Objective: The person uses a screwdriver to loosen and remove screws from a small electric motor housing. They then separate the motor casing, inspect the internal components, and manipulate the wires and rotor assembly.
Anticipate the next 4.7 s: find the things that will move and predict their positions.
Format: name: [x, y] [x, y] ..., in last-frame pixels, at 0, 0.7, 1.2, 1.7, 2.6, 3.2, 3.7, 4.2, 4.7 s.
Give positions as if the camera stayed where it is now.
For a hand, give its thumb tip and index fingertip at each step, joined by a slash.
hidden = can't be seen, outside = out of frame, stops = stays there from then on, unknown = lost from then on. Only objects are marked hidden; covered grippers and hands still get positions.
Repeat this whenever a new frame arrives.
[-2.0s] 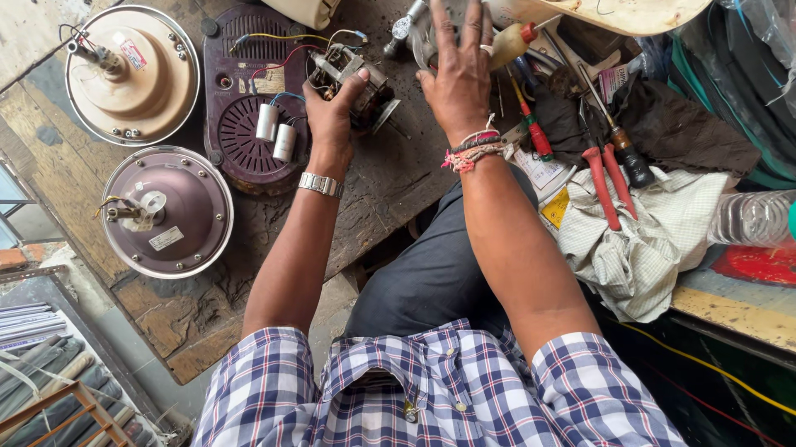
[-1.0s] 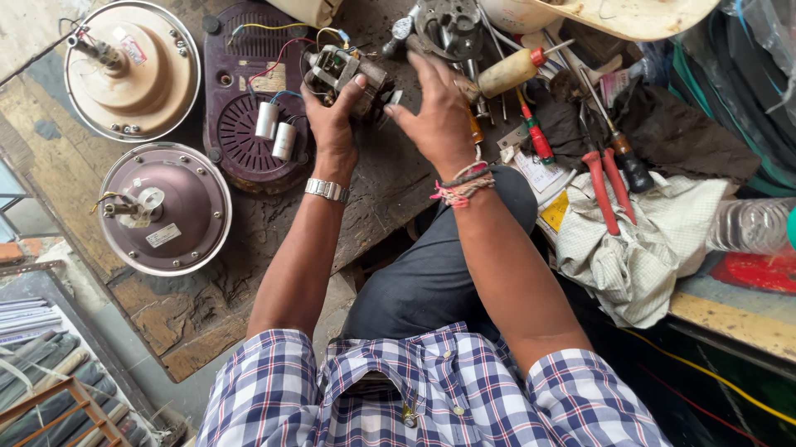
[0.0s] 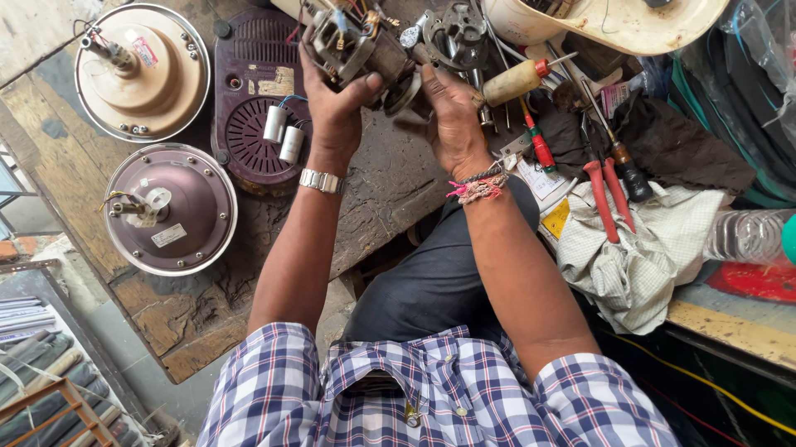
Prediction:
small electric motor with wires: [363, 56] [373, 45] [381, 45] [383, 47] [365, 74] [387, 91] stops
left hand: [371, 83]/[325, 22] [378, 69]/[332, 7] [388, 75]/outside [388, 70]/[339, 4] [378, 70]/[339, 50] [373, 116]/[347, 84] [341, 114]/[337, 108] [359, 115]/[348, 89] [319, 138]/[302, 118]
right hand: [432, 70]/[408, 74] [384, 108]/[424, 53] [451, 66]/[397, 89] [388, 107]/[431, 58] [418, 72]/[431, 60] [424, 86]/[425, 67] [382, 124]/[424, 55] [381, 126]/[414, 60] [395, 99]/[417, 52]

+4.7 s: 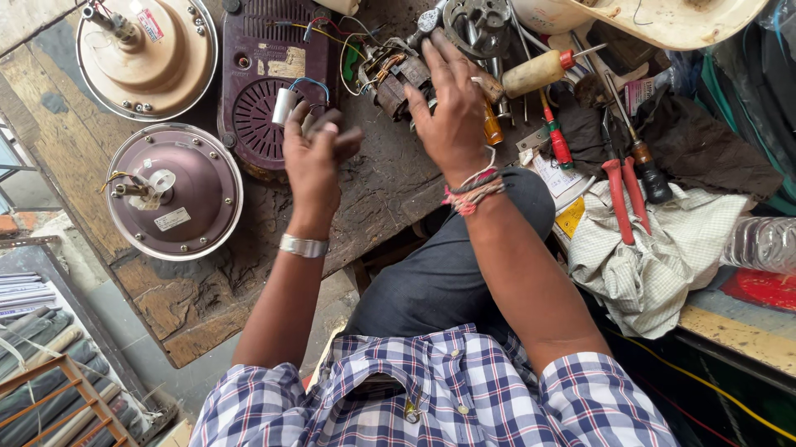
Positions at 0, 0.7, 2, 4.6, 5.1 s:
cream plastic housing with stained interior: [338, 5] [338, 5] [338, 5] hidden outside
left hand: [325, 125]/[309, 104] [371, 148]/[333, 96] [497, 35]/[482, 7] unknown
right hand: [405, 87]/[430, 38] [385, 107]/[334, 109] [363, 160]/[370, 155] [349, 166]/[352, 162] [347, 164]/[349, 158]

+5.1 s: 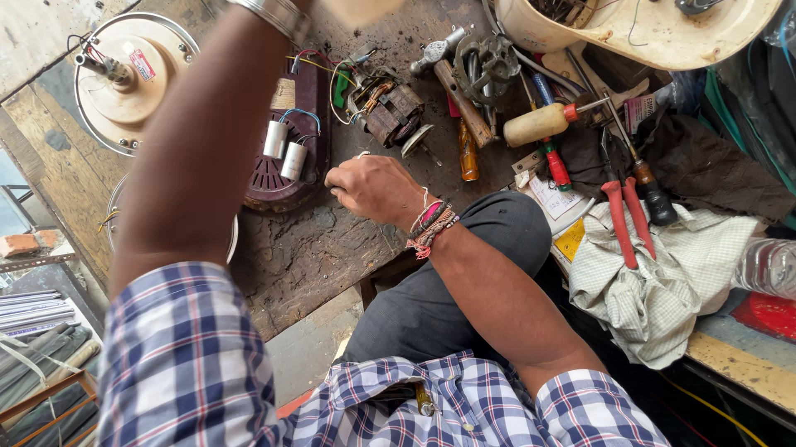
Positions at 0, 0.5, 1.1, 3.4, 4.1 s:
cream plastic housing with stained interior: [358, 9] [294, 28] [209, 53] [240, 35] [240, 35]
right hand: [333, 192]/[336, 185] [335, 196]/[337, 189] [335, 199]/[338, 191] [341, 156]/[343, 149] [374, 92]/[390, 21]

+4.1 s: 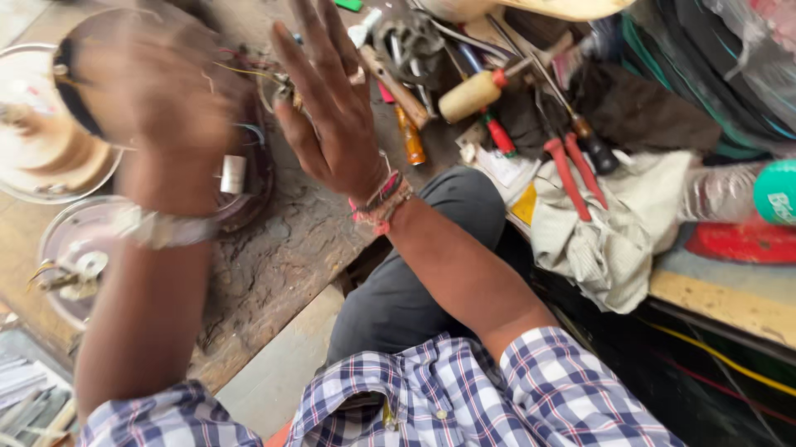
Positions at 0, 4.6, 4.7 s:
left hand: outside/[198, 32] [339, 170]/[322, 146] [339, 172]/[323, 147]
right hand: [273, 101]/[264, 24] outside outside

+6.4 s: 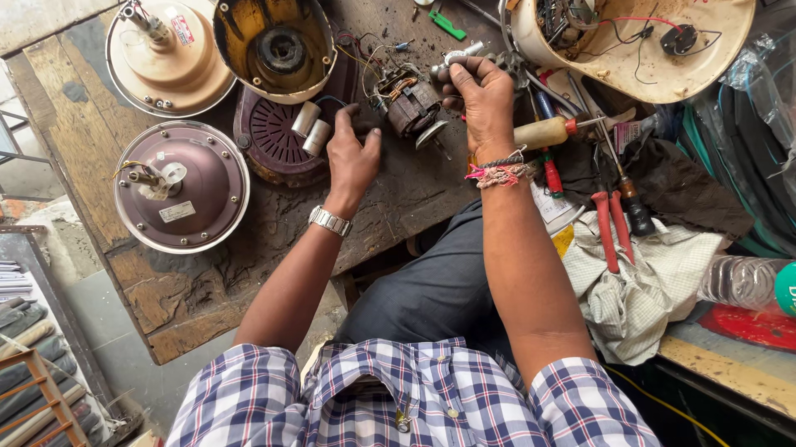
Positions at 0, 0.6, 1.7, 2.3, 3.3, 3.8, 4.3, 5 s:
left hand: [373, 129]/[355, 106] [342, 115]/[340, 107] [372, 77]/[370, 70] [400, 68]/[395, 56] [403, 64]/[400, 62] [412, 70]/[409, 49] [399, 68]/[400, 50] [418, 141]/[376, 91]
right hand: [454, 68]/[451, 64] [393, 172]/[389, 169] [409, 82]/[410, 70] [414, 76]/[408, 63] [420, 81]/[422, 65] [413, 85]/[411, 68] [411, 87]/[417, 79] [402, 95]/[406, 88]

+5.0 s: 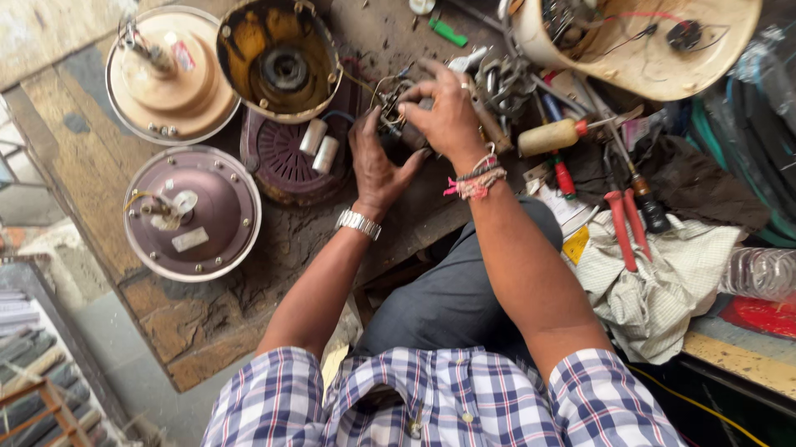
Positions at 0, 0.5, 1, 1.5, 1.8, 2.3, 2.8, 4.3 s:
small electric motor with wires: [402, 117] [399, 122] [396, 113] [421, 115] [415, 117] [425, 96] [429, 120] [421, 126]
left hand: [421, 154]/[377, 107] [430, 155]/[379, 110] [424, 150]/[376, 107] [392, 101]/[398, 98] [397, 105]/[400, 102] [403, 114]/[408, 113] [418, 109]/[425, 95] [388, 129]/[392, 114]
right hand: [404, 110]/[407, 103] [404, 120]/[401, 110] [402, 114]/[403, 106] [407, 103]/[410, 98] [407, 110]/[408, 102] [420, 120]/[423, 110] [435, 113]/[443, 105] [440, 117]/[449, 105]

